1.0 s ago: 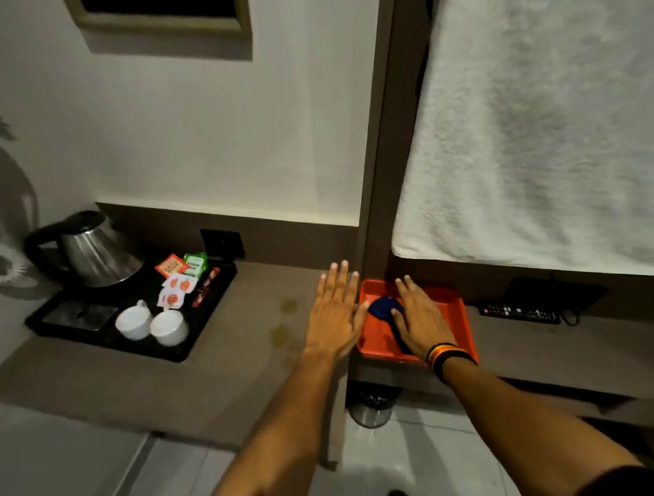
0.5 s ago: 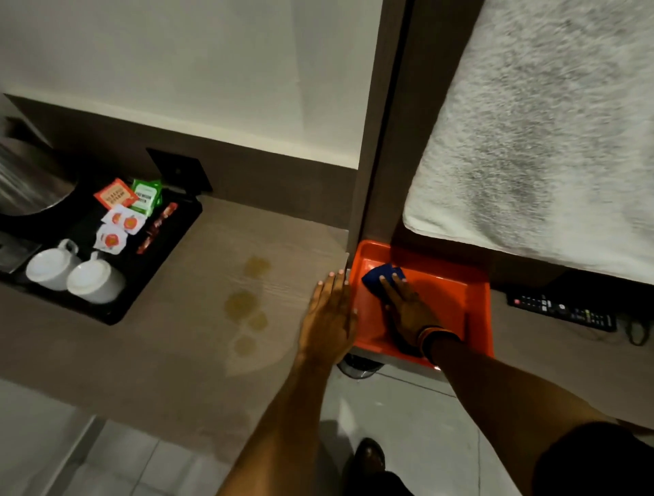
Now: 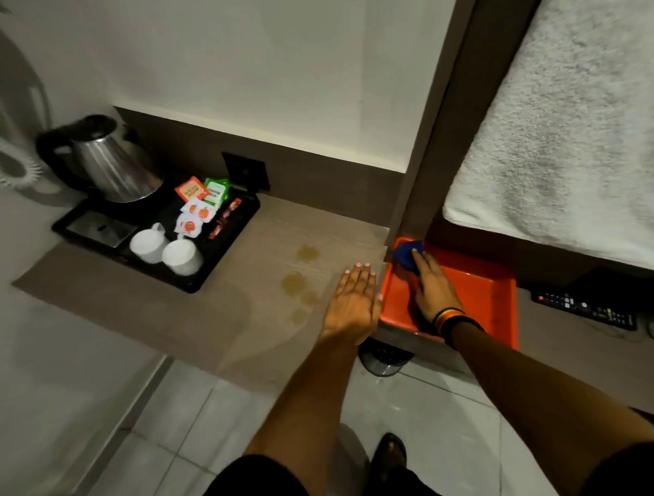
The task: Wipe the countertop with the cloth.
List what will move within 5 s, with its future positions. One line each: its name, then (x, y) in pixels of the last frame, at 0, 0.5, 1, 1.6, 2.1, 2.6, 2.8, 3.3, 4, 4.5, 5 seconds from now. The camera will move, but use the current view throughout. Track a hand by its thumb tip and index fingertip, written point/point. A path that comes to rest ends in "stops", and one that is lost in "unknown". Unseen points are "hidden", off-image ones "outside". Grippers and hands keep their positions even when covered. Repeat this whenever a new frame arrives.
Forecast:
blue cloth: (411, 266) (315, 363) (318, 315) (292, 330) (284, 337) (292, 342) (332, 310) (285, 307) (338, 302) (315, 329) (295, 355)
left hand: (380, 294)/(370, 271) (240, 338)/(233, 309) (229, 340)/(222, 315) (230, 338)/(219, 310) (227, 335)/(220, 308) (229, 332)/(219, 307) (230, 328)/(218, 305) (229, 328)/(221, 303) (228, 329)/(221, 303) (225, 328)/(215, 303) (214, 337)/(211, 312)
right hand: (425, 288)/(417, 253) (315, 356)/(323, 321) (300, 300)/(309, 278) (275, 321)/(271, 299) (266, 328)/(260, 307) (273, 333)/(266, 311) (318, 299)/(318, 280) (269, 299)/(261, 282) (329, 291)/(324, 272) (308, 321)/(295, 299) (286, 355)/(265, 328)

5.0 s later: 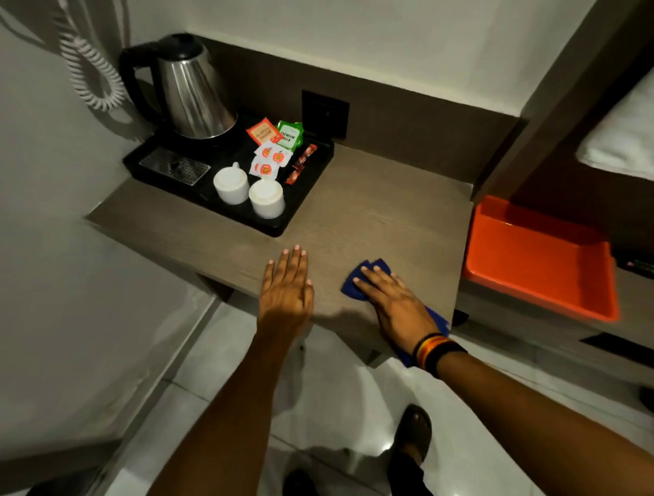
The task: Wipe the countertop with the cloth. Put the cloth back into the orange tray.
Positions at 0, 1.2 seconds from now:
blue cloth: (389, 305) (516, 240)
left hand: (302, 282)/(300, 256) (479, 253)/(473, 224)
right hand: (379, 304)/(359, 275) (524, 240)/(516, 223)

